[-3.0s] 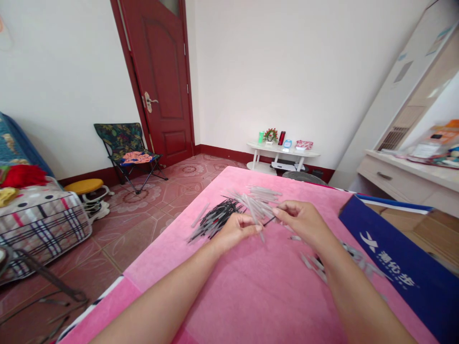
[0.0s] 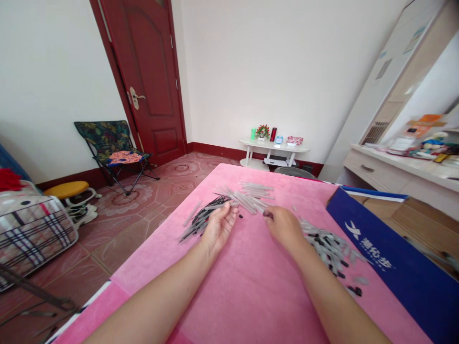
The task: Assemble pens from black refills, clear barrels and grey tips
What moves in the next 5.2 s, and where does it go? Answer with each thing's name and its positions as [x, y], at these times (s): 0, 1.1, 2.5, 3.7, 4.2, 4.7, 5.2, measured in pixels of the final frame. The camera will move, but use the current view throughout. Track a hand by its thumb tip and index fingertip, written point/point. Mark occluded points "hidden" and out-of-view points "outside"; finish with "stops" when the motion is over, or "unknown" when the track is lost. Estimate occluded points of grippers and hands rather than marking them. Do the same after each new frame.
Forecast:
clear pen barrel: [227, 206] [227, 212] [231, 213] [231, 212] [232, 213] [233, 213] [248, 214]
black pen tip: [241, 216] [253, 214] [252, 216] [251, 218] [252, 220] [253, 221] [246, 236]
left hand: [230, 205]/[231, 203] [235, 210]/[238, 212] [242, 213]/[243, 214] [244, 215]/[243, 214] [245, 216]/[244, 214] [245, 216]/[244, 215] [250, 220]/[257, 217]
right hand: [270, 218]/[266, 216] [256, 217]/[255, 212] [253, 219]/[251, 217] [254, 216]/[255, 223] [255, 214]/[254, 228] [255, 213]/[253, 226] [285, 225]/[279, 221]

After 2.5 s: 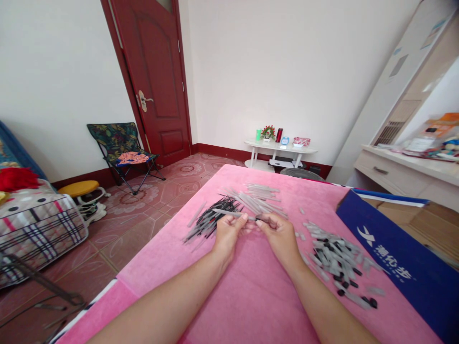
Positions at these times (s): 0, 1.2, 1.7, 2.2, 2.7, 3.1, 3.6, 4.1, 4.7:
clear pen barrel: [235, 215] [235, 214] [237, 215] [237, 215] [253, 216] [266, 223] stops
black pen tip: [257, 219] [256, 221] [258, 223] [258, 223] [251, 239] [246, 235] [240, 230] stops
left hand: [247, 216]/[248, 216] [249, 217]/[248, 216] [250, 218]/[249, 217] [250, 218]/[249, 217] [255, 223]/[263, 220] [256, 224]/[263, 223] [257, 225]/[261, 226] unknown
right hand: [258, 222]/[256, 219] [259, 218]/[260, 226] [261, 217]/[260, 231] [260, 216]/[259, 229] [292, 229]/[286, 224] [291, 226]/[288, 225] [292, 225]/[290, 224] [288, 227]/[285, 226] [284, 219]/[285, 227]

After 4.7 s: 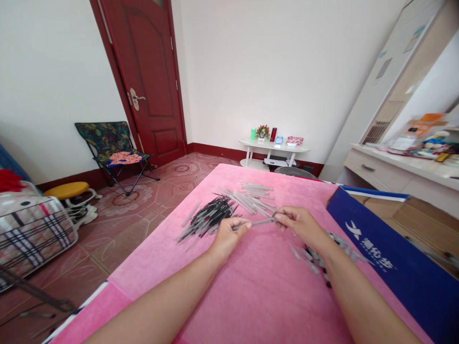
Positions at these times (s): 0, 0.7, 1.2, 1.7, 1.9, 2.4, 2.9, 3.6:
clear pen barrel: [256, 223] [255, 223] [258, 233] hidden hidden hidden hidden hidden
clear pen barrel: hidden hidden hidden hidden hidden hidden [240, 209] [209, 193]
left hand: [252, 224]/[253, 225] [249, 226]/[253, 227] [258, 234]/[261, 235] [253, 226]/[258, 226] [255, 230]/[261, 232] [254, 233]/[260, 236] [249, 220]/[251, 217] [217, 195]/[221, 197]
right hand: [276, 216]/[277, 224] [272, 216]/[277, 227] [271, 237]/[268, 238] unknown

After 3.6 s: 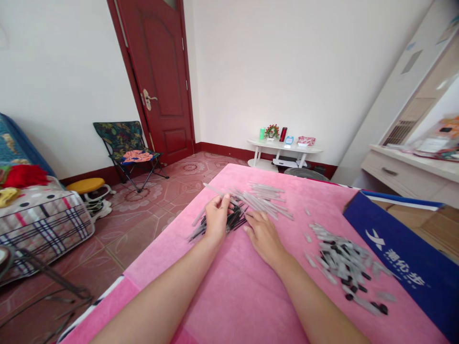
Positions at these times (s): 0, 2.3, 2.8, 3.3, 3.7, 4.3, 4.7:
clear pen barrel: [221, 194] [243, 215] stops
black pen tip: hidden hidden [324, 237] [296, 223] [274, 220] stops
left hand: [229, 196]/[233, 198] [249, 214]/[249, 213] [250, 215]/[249, 214] [250, 216]/[251, 215] [252, 217]/[252, 217] stops
right hand: [248, 226]/[244, 216] [333, 241]/[335, 240] [329, 237]/[329, 237] [298, 226]/[300, 227] [275, 224]/[272, 219] stops

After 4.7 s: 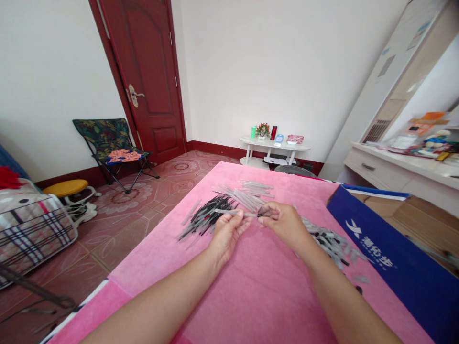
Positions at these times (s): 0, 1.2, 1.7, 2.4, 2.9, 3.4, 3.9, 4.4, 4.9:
clear pen barrel: [235, 212] [233, 212] [235, 213] [235, 213] [235, 213] [236, 213] [249, 212] [261, 217] [260, 217]
black pen tip: [259, 215] [255, 214] [258, 216] [255, 216] [255, 217] [257, 219] [241, 235] hidden hidden
left hand: [243, 214]/[243, 214] [242, 213]/[241, 210] [243, 214]/[242, 211] [243, 214]/[242, 211] [243, 214]/[242, 211] [244, 215]/[242, 212] [248, 216]/[255, 214] [255, 222]/[258, 222] [255, 222]/[258, 221]
right hand: [261, 220]/[259, 215] [257, 216]/[258, 219] [259, 211]/[262, 227] [256, 215]/[261, 226] [288, 223]/[280, 221] [258, 222]/[262, 226] [292, 230]/[284, 226] [285, 206]/[286, 203] [277, 209]/[277, 208]

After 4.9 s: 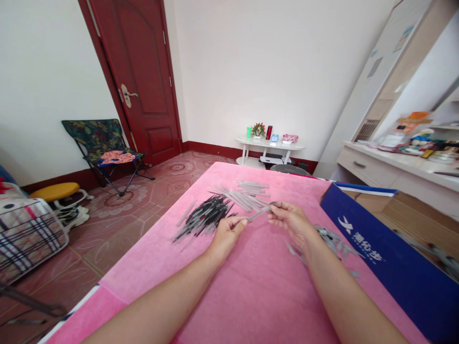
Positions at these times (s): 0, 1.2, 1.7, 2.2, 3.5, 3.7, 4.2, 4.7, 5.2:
clear pen barrel: hidden hidden hidden hidden [198, 188] [175, 179] [177, 179] [216, 207] [228, 201]
left hand: [249, 221]/[252, 220] [248, 222]/[255, 219] [246, 220]/[254, 221] [248, 223]/[253, 230] [204, 187]/[210, 188] [177, 174]/[186, 176] [177, 174]/[187, 176] [215, 198]/[223, 202] [228, 196]/[233, 199]

